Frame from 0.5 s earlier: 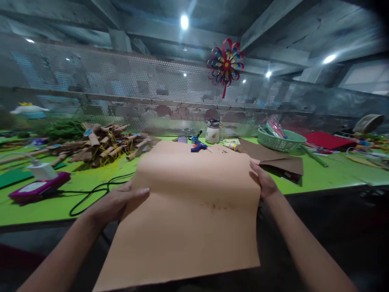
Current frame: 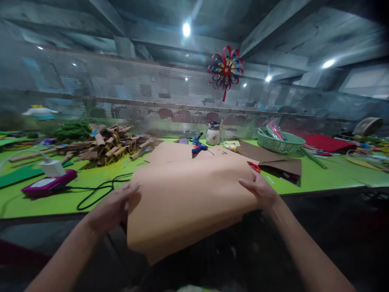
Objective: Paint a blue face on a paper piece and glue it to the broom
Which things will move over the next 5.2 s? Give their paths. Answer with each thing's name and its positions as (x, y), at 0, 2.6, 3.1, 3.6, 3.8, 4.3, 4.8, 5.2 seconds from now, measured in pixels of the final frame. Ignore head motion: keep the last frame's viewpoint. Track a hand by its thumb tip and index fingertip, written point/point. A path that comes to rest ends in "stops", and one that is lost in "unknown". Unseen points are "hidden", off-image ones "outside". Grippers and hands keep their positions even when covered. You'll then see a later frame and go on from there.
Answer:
large tan paper sheet with smudges: (191, 199) (204, 187) (188, 195) (192, 198) (195, 194) (185, 185) (186, 181) (189, 176)
right hand: (241, 181)/(236, 168) (235, 117)/(236, 117) (168, 107)/(171, 107) (222, 187)/(212, 181) (259, 195)/(255, 191) (237, 198)/(236, 179) (238, 209)/(228, 203) (247, 209)/(235, 207)

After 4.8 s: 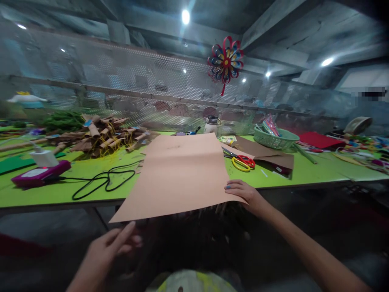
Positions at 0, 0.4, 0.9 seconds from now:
large tan paper sheet with smudges: (184, 172) (186, 167) (186, 159)
left hand: (137, 224)/(136, 230) (134, 211)/(144, 186) (148, 184)/(145, 184)
right hand: (232, 198)/(224, 193) (241, 198)/(229, 196) (230, 178)/(227, 180)

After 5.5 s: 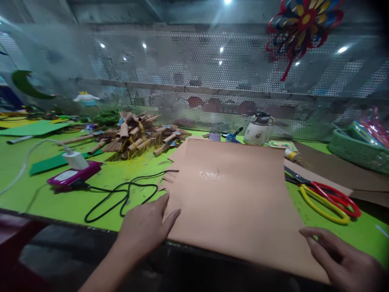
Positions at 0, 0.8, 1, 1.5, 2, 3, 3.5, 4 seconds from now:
large tan paper sheet with smudges: (228, 199) (222, 192) (223, 191) (231, 197) (233, 169) (234, 185) (232, 180) (231, 179)
right hand: (309, 240)/(305, 236) (314, 236)/(304, 233) (316, 237)/(305, 232) (291, 171)/(296, 179) (285, 146)/(283, 148) (320, 235)/(306, 234) (313, 214)/(310, 220) (298, 206)/(313, 221)

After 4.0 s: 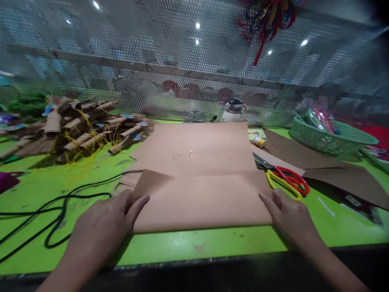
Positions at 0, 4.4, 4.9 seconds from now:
left hand: (143, 198)/(132, 208) (151, 209)/(166, 211) (183, 245)/(180, 210)

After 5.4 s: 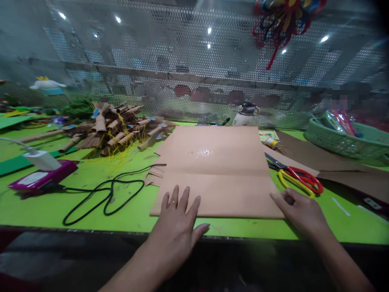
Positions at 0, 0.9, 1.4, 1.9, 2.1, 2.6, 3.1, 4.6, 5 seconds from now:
left hand: (204, 224)/(198, 199) (197, 217)/(201, 199) (212, 214)/(211, 201) (223, 219)/(221, 204) (225, 219)/(222, 204) (217, 215)/(220, 203) (212, 212)/(219, 200) (226, 231)/(225, 218) (226, 230)/(225, 220)
right hand: (272, 195)/(283, 206) (274, 192)/(280, 200) (275, 192)/(277, 188) (279, 193)/(272, 189) (281, 193)/(276, 190) (227, 228)/(222, 214) (222, 229)/(221, 214) (234, 243)/(227, 216) (280, 237)/(271, 214)

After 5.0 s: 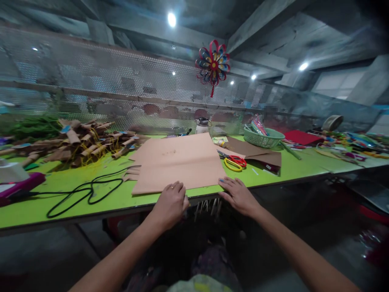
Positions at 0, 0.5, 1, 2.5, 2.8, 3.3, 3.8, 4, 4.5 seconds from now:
large tan paper sheet with smudges: (181, 162) (180, 162) (182, 163) (183, 163) (181, 162) (182, 161) (175, 184) (170, 205) (173, 211)
left hand: (189, 197)/(188, 191) (190, 197)/(188, 191) (190, 200)/(187, 194) (137, 200)/(136, 201) (135, 202)/(136, 200) (131, 197)/(131, 197) (162, 210)/(165, 202) (160, 217)/(162, 209) (143, 225)/(149, 218)
right hand: (221, 192)/(217, 183) (208, 190)/(207, 181) (195, 202)/(194, 189) (215, 185)/(213, 180) (222, 158)/(222, 159) (212, 154)/(213, 156) (219, 179)/(217, 177) (213, 206)/(211, 203) (210, 205)/(205, 206)

